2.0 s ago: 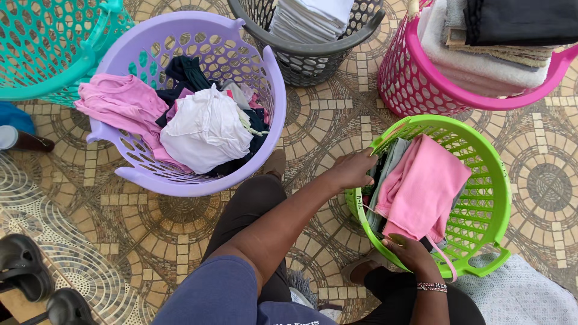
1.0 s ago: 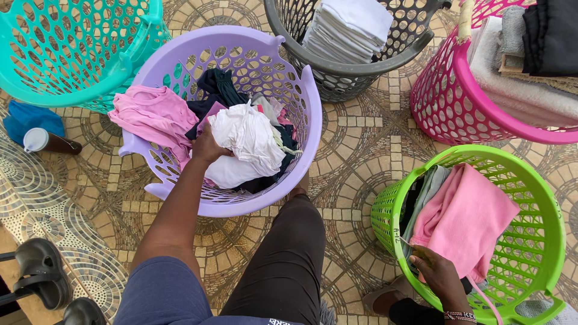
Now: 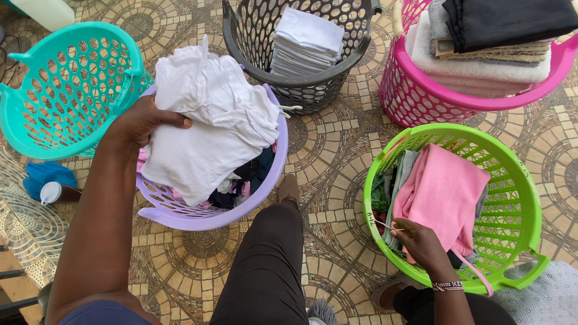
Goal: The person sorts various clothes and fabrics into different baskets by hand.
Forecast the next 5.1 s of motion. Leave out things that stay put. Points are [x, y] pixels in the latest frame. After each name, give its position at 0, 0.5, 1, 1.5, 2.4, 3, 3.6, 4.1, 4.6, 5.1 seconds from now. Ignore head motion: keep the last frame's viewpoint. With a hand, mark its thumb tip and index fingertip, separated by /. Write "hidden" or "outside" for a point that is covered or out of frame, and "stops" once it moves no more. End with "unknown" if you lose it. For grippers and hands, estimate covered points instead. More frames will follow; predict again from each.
white garment: [212, 122] [408, 147] [528, 166] [507, 168] [464, 203] [456, 202] [445, 201] [440, 205] [440, 198] [440, 198]
grey and white socks: [242, 164] [242, 164] [242, 164] [242, 164] [242, 164] [242, 164] [242, 164] [242, 164] [242, 164] [222, 166]
left hand: [189, 126]/[191, 104] [396, 150]/[401, 115] outside/[575, 134] outside [469, 209]/[432, 190] [450, 201]/[449, 190] [454, 204]/[442, 175] [446, 202]/[427, 170] [374, 234]/[378, 221] [216, 162]/[205, 164]
right hand: [391, 234]/[392, 221] [378, 236]/[395, 179] [457, 235]/[463, 200] [477, 216]/[467, 203] [488, 218]/[480, 218] [427, 230]/[467, 212] [413, 247]/[462, 217] [438, 249]/[460, 228] [471, 275]/[462, 272] [427, 211]/[429, 201]

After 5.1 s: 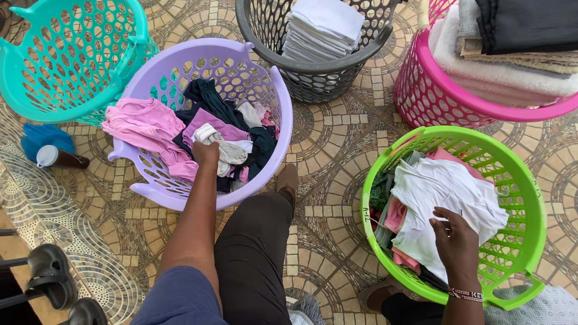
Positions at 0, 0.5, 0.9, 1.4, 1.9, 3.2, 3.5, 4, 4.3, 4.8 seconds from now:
grey and white socks: [222, 147] [221, 144] [245, 100] [393, 201] [380, 187] [383, 194] stops
purple ribbed garment: [215, 129] [215, 129] [215, 129] [215, 129] [215, 129] [230, 138] [242, 146] [225, 134] [231, 126] [277, 108]
folded navy garment: [184, 143] [184, 143] [184, 143] [184, 143] [184, 143] [206, 125] [226, 121] [197, 129] [192, 112] [238, 57]
crumpled pink garment: [146, 128] [146, 128] [146, 128] [146, 128] [146, 128] [152, 131] [189, 141] [182, 141] stops
left hand: [217, 143]/[205, 143] [217, 144]/[209, 149] [240, 106]/[230, 102] [383, 192]/[390, 172] [388, 170]/[390, 164] [216, 143]/[212, 140] [228, 139]/[229, 138] [225, 145]/[211, 150] [215, 126]/[201, 125] [262, 108]/[251, 74]
right hand: [431, 221]/[434, 210] [406, 204]/[407, 197] [415, 206]/[416, 197] [416, 209]/[419, 199] [367, 212]/[367, 192] [368, 220]/[367, 214] [369, 220]/[368, 214] [368, 218]/[368, 213] [368, 217]/[367, 212] [382, 216]/[383, 207]

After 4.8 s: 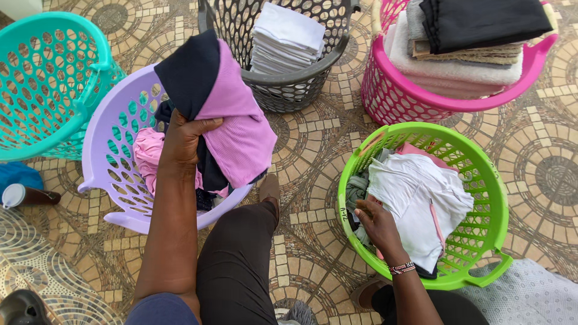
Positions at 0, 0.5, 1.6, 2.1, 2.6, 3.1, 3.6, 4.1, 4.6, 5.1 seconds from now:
purple ribbed garment: [239, 122] [373, 188] outside [506, 219] [482, 181] [480, 208] [483, 180] [475, 181] [473, 192] [474, 203]
folded navy garment: [191, 79] [393, 117] [439, 204] [447, 195] stops
left hand: [223, 124]/[208, 93] [350, 164]/[363, 139] [427, 201]/[416, 182] [472, 190]/[478, 189] [427, 151]/[428, 137] [399, 188]/[411, 182] [403, 127]/[405, 102] [420, 121]/[422, 118] [448, 156]/[445, 156] [463, 194]/[501, 175]
right hand: [356, 211]/[356, 203] [430, 203]/[419, 191] outside outside/[543, 205] [548, 212]/[545, 199] [575, 234]/[564, 216] outside/[571, 216] [545, 228]/[557, 226] [506, 195]/[533, 203] [492, 205]/[527, 183]

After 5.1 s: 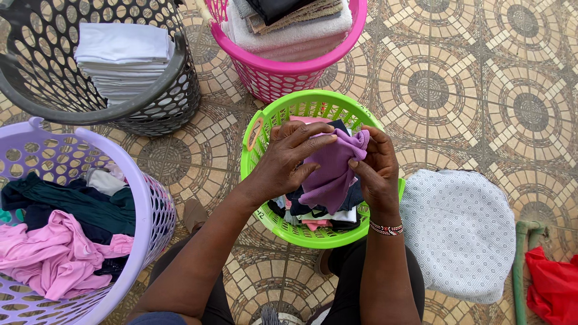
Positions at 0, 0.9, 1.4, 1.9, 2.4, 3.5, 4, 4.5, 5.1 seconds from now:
purple ribbed garment: [332, 167] [368, 199] [323, 167] [428, 84] stops
lime green laundry basket: [318, 169] [318, 169] [318, 169] [307, 164] [388, 128] [407, 102] [424, 82] stops
stool covered with patterned cloth: [456, 235] [456, 235] [456, 235] [456, 235] [456, 235] [456, 235] [470, 230] [432, 196] [414, 186]
left hand: [320, 163]/[334, 137] [350, 179]/[345, 170] [299, 156]/[292, 130] [265, 203]/[238, 195] [319, 178]/[315, 171] [380, 153]/[369, 152] [441, 215]/[419, 182] [398, 180]/[391, 168] [381, 167]/[378, 153]
right hand: [350, 160]/[368, 129] [407, 164]/[417, 141] [334, 192]/[330, 176] [336, 193]/[331, 177] [341, 177]/[336, 171] [310, 190]/[308, 187] [317, 174]/[312, 171] [300, 177]/[294, 174] [322, 175]/[318, 171]

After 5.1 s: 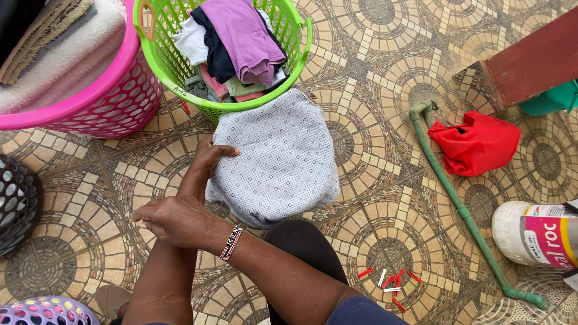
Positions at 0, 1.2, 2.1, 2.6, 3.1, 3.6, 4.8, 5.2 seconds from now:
lavender laundry basket: [45, 313] [45, 313] [45, 313] [45, 313] [45, 313] [45, 313] outside outside
stool covered with patterned cloth: [274, 158] [258, 157] [248, 167] [248, 167] [228, 198] [239, 189] stops
left hand: [237, 156]/[228, 143] [222, 152]/[218, 140] [211, 162]/[170, 144] [217, 187]/[195, 188] [197, 218]/[168, 212] [216, 230]/[209, 206] outside [155, 293]/[136, 282]
right hand: [144, 223]/[138, 221] [175, 207]/[166, 202] [168, 202]/[165, 197] [186, 194]/[177, 188] [218, 182]/[212, 175] [206, 191]/[201, 181] [239, 260]/[234, 238] [228, 257]/[223, 238]

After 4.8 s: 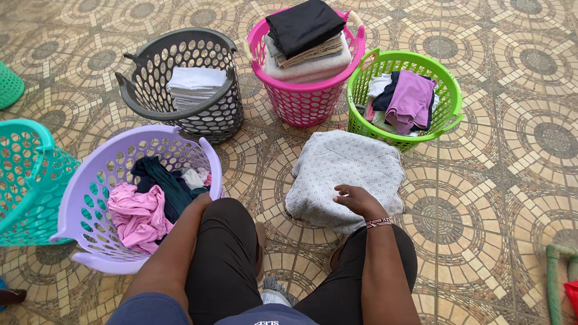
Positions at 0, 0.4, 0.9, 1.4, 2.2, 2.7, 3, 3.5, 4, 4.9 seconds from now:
lavender laundry basket: [140, 199] [180, 190] [198, 176] [246, 148] [245, 146] stops
stool covered with patterned cloth: [348, 179] [348, 179] [348, 179] [348, 179] [348, 179] [348, 179] [359, 176] [366, 185] [405, 224] [376, 235]
left hand: [220, 199]/[211, 190] [259, 209]/[253, 198] [284, 190]/[277, 183] [315, 182]/[311, 166] [275, 180]/[273, 163] [225, 222]/[228, 211] [214, 223]/[218, 215] [218, 215]/[219, 209] [215, 221]/[217, 213] [267, 210]/[268, 194]
right hand: [333, 199]/[335, 191] [326, 197]/[328, 188] [335, 199]/[338, 189] [342, 199]/[346, 191] [395, 192]/[395, 185] [396, 223]/[404, 218] [365, 206]/[374, 222] [376, 216]/[386, 228] [418, 262]/[426, 275] [287, 189]/[291, 180]

